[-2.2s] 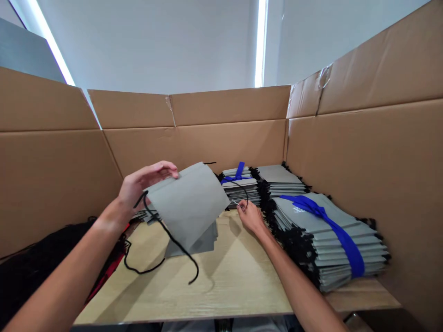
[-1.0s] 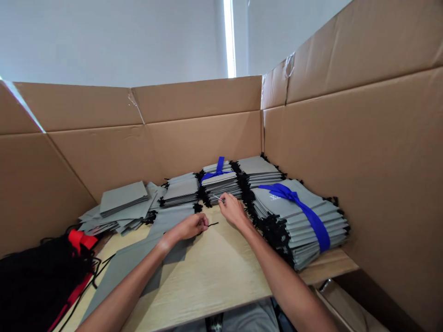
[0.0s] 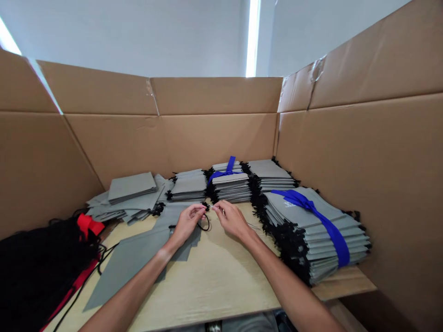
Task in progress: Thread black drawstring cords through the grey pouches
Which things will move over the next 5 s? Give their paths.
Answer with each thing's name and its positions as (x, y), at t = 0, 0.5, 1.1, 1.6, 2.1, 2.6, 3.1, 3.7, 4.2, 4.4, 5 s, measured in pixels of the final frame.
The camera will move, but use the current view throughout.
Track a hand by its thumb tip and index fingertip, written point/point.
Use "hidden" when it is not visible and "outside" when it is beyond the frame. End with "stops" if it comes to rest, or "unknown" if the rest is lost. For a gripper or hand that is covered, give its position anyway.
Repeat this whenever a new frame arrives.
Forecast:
thin metal threading needle: (213, 207) (210, 211) (210, 213) (209, 212) (210, 211) (209, 212) (209, 212) (209, 212) (210, 215) stops
left hand: (207, 208)/(205, 208) (206, 211)/(207, 211) (206, 213)/(209, 208) (206, 213)/(208, 208) (203, 209)/(206, 207) (201, 208)/(200, 204) (207, 213)/(203, 205) (208, 214)/(205, 210) (208, 215)/(204, 211) (208, 215)/(203, 211) (198, 215)/(196, 213)
right hand: (215, 208)/(212, 210) (212, 210)/(209, 214) (211, 213)/(209, 217) (210, 213)/(209, 217) (212, 214)/(211, 218) (210, 214)/(210, 217) (210, 215)/(208, 219) (209, 217)/(208, 215) (203, 218)/(206, 211) (203, 218)/(206, 213) (207, 220)/(204, 221)

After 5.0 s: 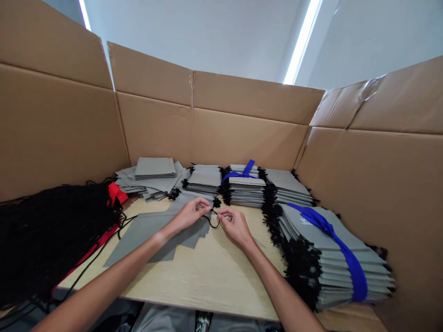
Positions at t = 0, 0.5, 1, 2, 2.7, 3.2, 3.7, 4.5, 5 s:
grey fabric pouch: (144, 236) (151, 240) (154, 242) (187, 245) (187, 245) (191, 246) (191, 243) (185, 241) (186, 244)
black drawstring cord: (214, 223) (200, 217) (200, 217) (148, 233) (151, 232) (152, 232) (151, 249) (148, 229) (145, 233)
thin metal threading needle: (222, 215) (219, 217) (218, 221) (214, 222) (214, 223) (214, 223) (216, 218) stops
left hand: (212, 209)/(209, 207) (170, 217)/(176, 214) (181, 218)/(177, 218) (206, 220)/(208, 220) (207, 219)/(204, 217) (210, 220)/(206, 219) (218, 216)/(207, 224) stops
right hand: (218, 216)/(215, 216) (217, 218)/(214, 219) (216, 224)/(212, 225) (214, 225)/(209, 224) (216, 224)/(211, 225) (215, 224)/(210, 224) (217, 219)/(211, 218) (218, 219)/(217, 221) (216, 219)/(216, 220)

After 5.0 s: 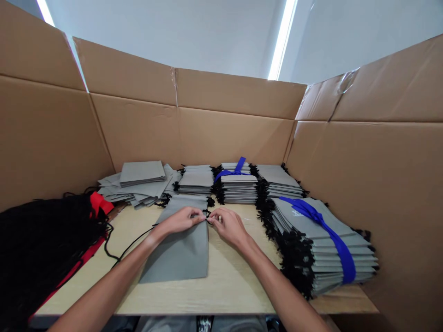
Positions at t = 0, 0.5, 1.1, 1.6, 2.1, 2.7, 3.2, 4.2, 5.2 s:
grey fabric pouch: (179, 249) (182, 246) (184, 243) (191, 243) (194, 245) (193, 245) (207, 225) (208, 228) (197, 240)
black drawstring cord: (134, 243) (138, 241) (133, 245) (137, 244) (139, 244) (143, 240) (151, 231) (164, 231) (195, 199)
thin metal threading needle: (210, 219) (217, 218) (219, 213) (218, 212) hidden hidden hidden hidden hidden
left hand: (209, 218)/(203, 225) (208, 216)/(205, 223) (204, 210)/(204, 217) (207, 211)/(208, 217) (206, 212)/(210, 219) (209, 212)/(211, 216) (191, 193)/(189, 189) (191, 196)/(187, 199) (195, 198)/(191, 194)
right hand: (210, 219)/(210, 221) (215, 217)/(219, 221) (221, 208)/(222, 211) (219, 209)/(216, 207) (224, 211)/(220, 204) (211, 215)/(209, 223) (228, 206)/(233, 211) (229, 204)/(233, 211) (208, 213)/(206, 215)

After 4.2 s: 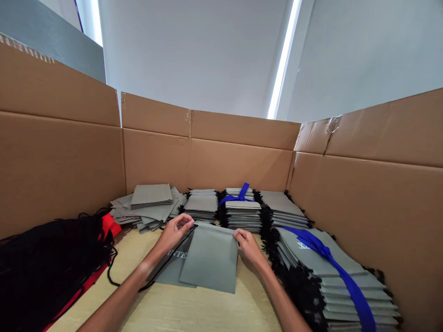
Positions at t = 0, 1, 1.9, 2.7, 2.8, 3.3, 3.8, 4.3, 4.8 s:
grey fabric pouch: (211, 257) (199, 271) (225, 251) (218, 260) (216, 265) (215, 268) (214, 269) (215, 269) (218, 267)
black drawstring cord: (167, 258) (200, 225) (198, 232) (197, 234) (194, 241) (205, 228) (204, 231) (198, 242) (199, 244)
thin metal threading needle: hidden hidden (226, 217) (217, 219) (213, 221) (209, 224) (209, 225) (209, 228) (209, 230)
left hand: (197, 222)/(192, 224) (201, 224)/(197, 220) (174, 213)/(175, 215) (189, 209)/(187, 207) (193, 211)/(192, 211) (206, 225)/(206, 226) (206, 226)/(207, 224) (205, 222)/(206, 223) (208, 229)/(204, 227)
right hand: (233, 232)/(237, 240) (212, 240)/(209, 243) (237, 230)/(235, 234) (229, 233)/(227, 238) (226, 235)/(225, 242) (224, 238)/(222, 242) stops

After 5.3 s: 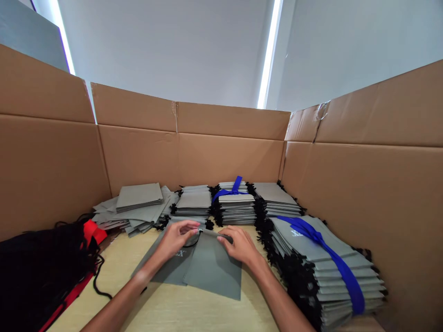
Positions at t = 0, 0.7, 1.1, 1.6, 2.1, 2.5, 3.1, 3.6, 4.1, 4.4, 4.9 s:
grey fabric pouch: (215, 264) (208, 254) (210, 254) (208, 257) (190, 248) (171, 244) (174, 244) (185, 246) (181, 250) (176, 250) (190, 258)
black drawstring cord: (193, 243) (186, 243) (187, 242) (186, 240) (137, 221) (128, 222) hidden hidden hidden hidden hidden
thin metal threading needle: (204, 231) hidden hidden hidden (226, 226) hidden hidden hidden hidden hidden hidden
left hand: (200, 231)/(200, 229) (192, 229)/(195, 230) (194, 230)/(197, 230) (195, 229)/(195, 229) (183, 218)/(180, 221) (165, 214)/(162, 216) (168, 214)/(165, 216) (177, 216)/(174, 218) (176, 217)/(174, 219) (174, 220)/(170, 222) (189, 221)/(187, 225)
right hand: (218, 238)/(216, 237) (226, 232)/(226, 228) (227, 231)/(224, 233) (225, 233)/(226, 234) (229, 222)/(232, 231) (232, 221)/(234, 231) (232, 234)/(231, 237) (217, 226)/(212, 236) (219, 231)/(217, 240) (223, 232)/(221, 239) (216, 235)/(215, 226)

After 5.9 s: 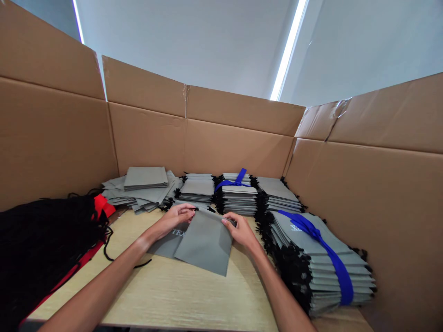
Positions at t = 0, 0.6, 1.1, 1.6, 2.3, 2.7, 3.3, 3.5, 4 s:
grey fabric pouch: (205, 242) (207, 239) (210, 238) (210, 241) (204, 245) (191, 258) (181, 257) stops
black drawstring cord: (194, 209) (194, 210) (194, 206) (193, 206) (188, 214) (175, 221) (165, 217) (164, 219) (161, 221)
left hand: (196, 213)/(197, 210) (194, 208)/(189, 210) (192, 208)/(191, 206) (189, 203)/(187, 204) (185, 210)/(194, 204) (205, 224)/(206, 229) (206, 221)/(204, 229) (204, 219)/(201, 228) (206, 227)/(208, 227)
right hand: (222, 220)/(220, 222) (224, 218)/(221, 220) (225, 217)/(223, 218) (224, 218)/(222, 220) (219, 222)/(217, 223) (209, 227)/(209, 223) (203, 229)/(200, 231) (206, 226)/(205, 236) (214, 226)/(211, 236)

